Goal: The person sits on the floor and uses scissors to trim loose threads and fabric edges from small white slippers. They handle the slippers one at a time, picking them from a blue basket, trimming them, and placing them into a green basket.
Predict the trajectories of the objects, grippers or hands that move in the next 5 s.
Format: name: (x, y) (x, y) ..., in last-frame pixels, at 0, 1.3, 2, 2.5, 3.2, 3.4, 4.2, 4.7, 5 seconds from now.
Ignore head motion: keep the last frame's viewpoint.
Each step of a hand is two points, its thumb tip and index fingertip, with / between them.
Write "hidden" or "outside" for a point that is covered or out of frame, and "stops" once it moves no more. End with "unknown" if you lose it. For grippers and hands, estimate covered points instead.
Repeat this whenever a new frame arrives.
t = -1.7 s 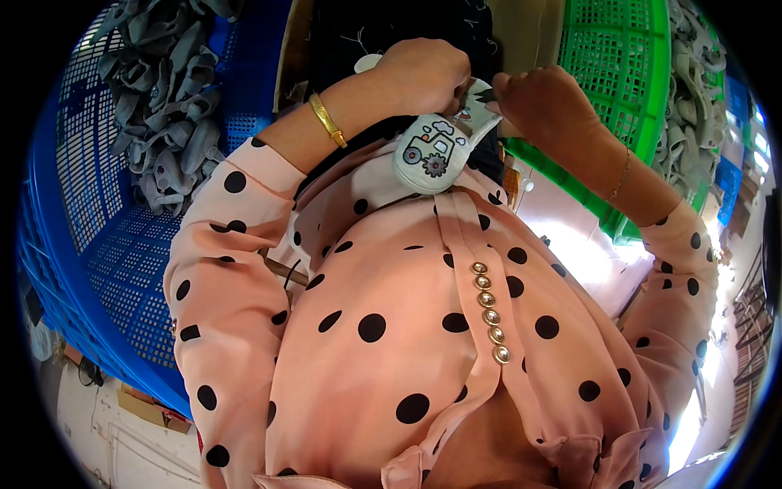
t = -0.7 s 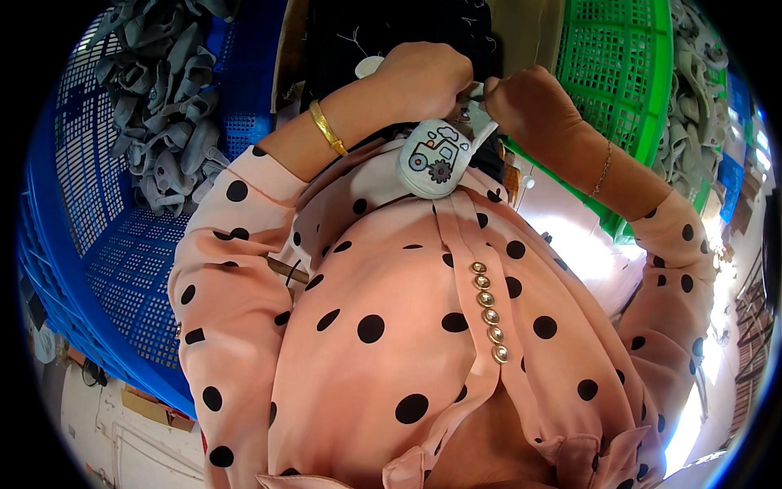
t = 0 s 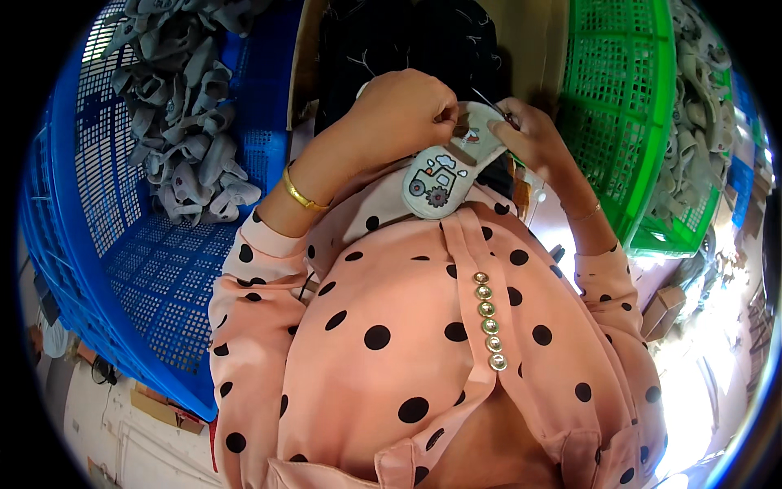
small metal scissors: (503, 114) (489, 106) (505, 115) (486, 113) (477, 114) (484, 113) (481, 114) (485, 118) (513, 117)
left hand: (444, 126)/(441, 122) (452, 125)/(450, 121) (454, 124)/(457, 117) stops
right hand: (491, 124)/(495, 118) (484, 116)/(491, 119) (512, 123)/(535, 113) (524, 120)/(517, 107) (524, 123)/(515, 119) (525, 130)/(517, 121) (523, 129)/(522, 131) (514, 133)/(518, 127) (497, 125)/(512, 122)

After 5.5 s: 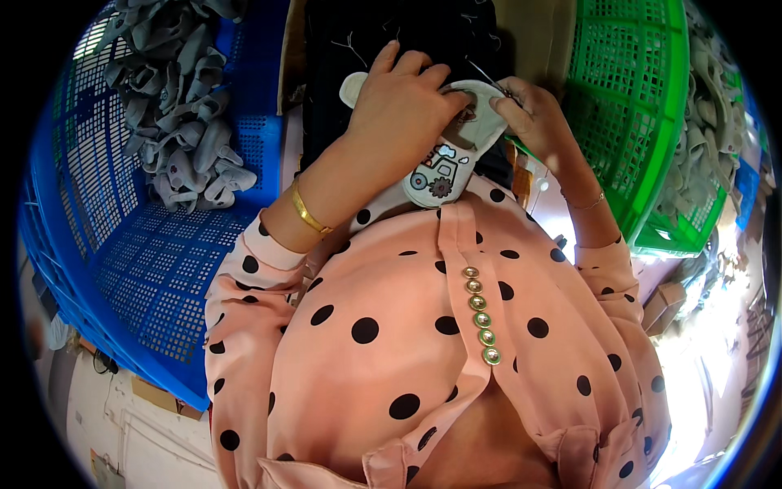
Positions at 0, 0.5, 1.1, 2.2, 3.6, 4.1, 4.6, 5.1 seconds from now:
small white slipper upper with tractor print: (455, 149) (452, 148) (449, 145) (446, 145) (429, 150) (437, 152) (441, 150) (447, 149)
small metal scissors: (501, 89) (495, 87) (492, 83) (496, 85) (477, 91) (479, 84) (507, 114) (494, 110)
left hand: (439, 113)/(463, 96) (453, 111)/(466, 96) (442, 111)/(452, 99) (447, 103)/(448, 99) (432, 120)/(434, 109) (438, 114)/(441, 105) (450, 113)/(452, 106) (449, 104)/(452, 103)
right hand: (492, 101)/(495, 97) (489, 98)/(494, 97) (486, 95)/(494, 99) (486, 97)/(496, 95) (472, 102)/(481, 103) (478, 96)/(492, 92) (515, 123)/(546, 119) (529, 120)/(530, 119)

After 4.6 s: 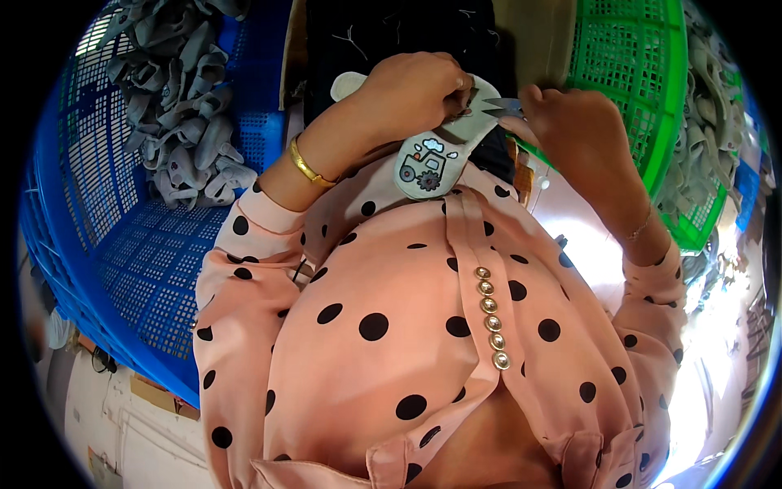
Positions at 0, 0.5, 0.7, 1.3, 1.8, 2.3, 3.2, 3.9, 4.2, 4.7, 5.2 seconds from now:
small white slipper upper with tractor print: (442, 144) (448, 143) (451, 142) (447, 134) (450, 125) (443, 130) stops
small metal scissors: (508, 108) (495, 105) (494, 102) (497, 93) (488, 79) (477, 83) (478, 87) (480, 88) (482, 85) (479, 85) (501, 98)
left hand: (452, 107)/(453, 101) (451, 99)/(454, 98) (452, 96)/(455, 97) (448, 94)/(449, 92) (443, 81)/(452, 77) (438, 83)/(448, 76) (446, 89)/(452, 86) (444, 90)/(447, 86) (445, 86)/(456, 83) (446, 88)/(455, 85) (417, 26)/(422, 34)
right hand: (517, 117)/(547, 113) (530, 114)/(531, 113) (532, 115)/(528, 117) (536, 113)/(532, 102) (523, 83)/(520, 77) (520, 94)/(515, 86) (517, 97)/(511, 89) (525, 100)/(513, 81) (528, 115)/(515, 86) (523, 105)/(513, 90) (506, 114)/(528, 98)

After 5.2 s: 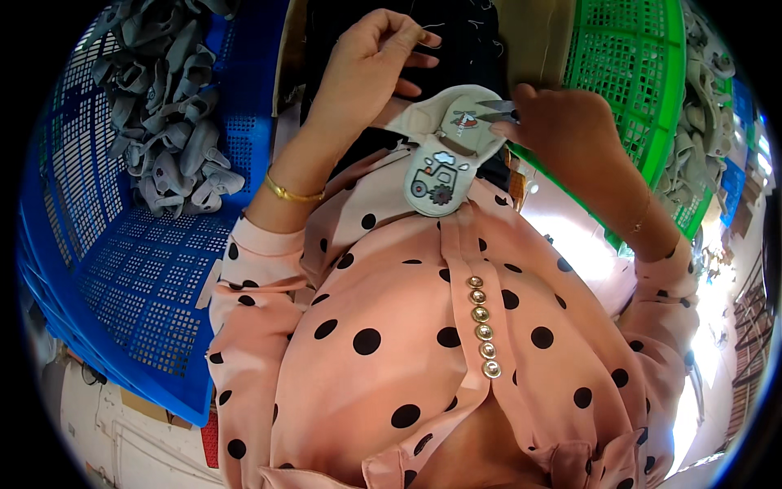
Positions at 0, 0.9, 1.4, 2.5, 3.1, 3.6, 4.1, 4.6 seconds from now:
small white slipper upper with tractor print: (450, 144) (458, 103) (447, 179) (424, 191) (429, 187) (429, 186) (426, 179) (427, 156)
small metal scissors: (505, 112) (519, 92) (482, 129) (453, 151) (470, 106) (470, 105) (452, 123) (463, 114)
left hand: (430, 37)/(432, 44) (411, 109)/(387, 60) (443, 145)/(443, 136) (411, 154)/(421, 147) (408, 153)/(419, 145) (405, 150)/(416, 142) (409, 140)/(413, 124) (408, 128)/(399, 108)
right hand: (508, 129)/(531, 114) (493, 96)/(506, 89) (463, 139)/(467, 135) (447, 159)/(483, 153) (451, 117)/(459, 105) (458, 123)/(465, 105) (433, 136)/(447, 132) (443, 129)/(471, 122)

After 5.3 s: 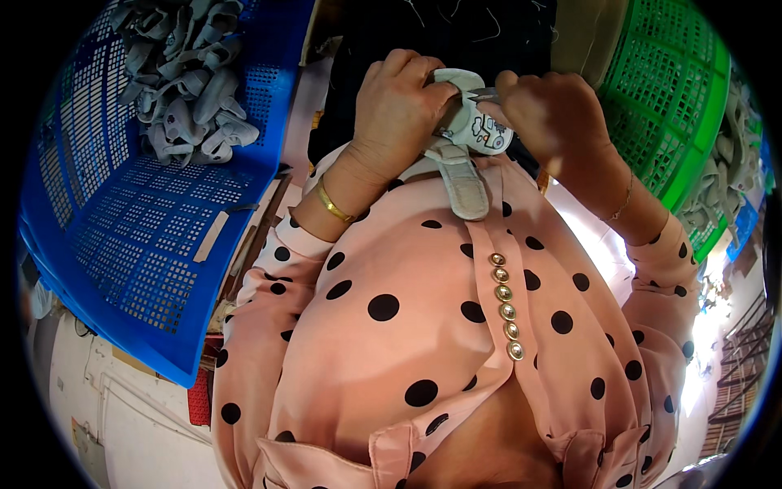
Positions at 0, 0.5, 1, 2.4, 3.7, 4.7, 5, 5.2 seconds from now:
small white slipper upper with tractor print: (464, 122) (468, 122) (472, 122) (463, 123) (519, 52) outside outside outside
small metal scissors: (491, 94) (490, 93) (487, 90) (509, 103) (612, 80) (592, 87) (573, 68) (609, 70)
left hand: (442, 101)/(451, 90) (447, 102)/(450, 89) (454, 97)/(455, 91) (431, 76)/(425, 68) (466, 70)/(466, 44) (535, 59)/(535, 25) (536, 35)/outside (522, 22)/outside
right hand: (487, 102)/(523, 103) (493, 103)/(523, 105) (514, 114)/(517, 115) (506, 119)/(530, 106) (558, 69)/(573, 47) (550, 64)/(579, 18) (554, 66)/(570, 15) (576, 43)/(579, 23)

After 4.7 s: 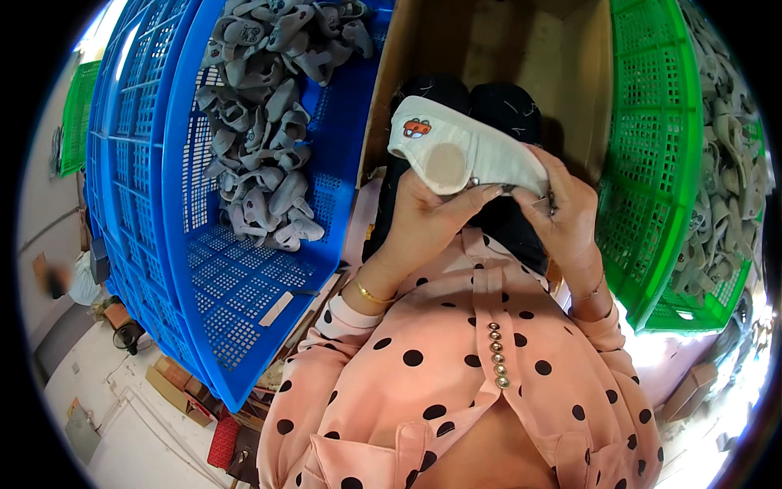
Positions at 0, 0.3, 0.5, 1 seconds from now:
small white slipper upper with tractor print: (467, 149) (465, 142) (493, 123) (497, 105)
small metal scissors: (541, 199) (532, 186) (565, 175) (563, 163)
left hand: (490, 193)/(490, 167) (493, 172)/(485, 143) (484, 164)/(475, 134) (494, 179)/(504, 173)
right hand: (510, 189)/(524, 146) (519, 187)/(523, 143) (533, 163)/(539, 141) (543, 157)/(513, 160)

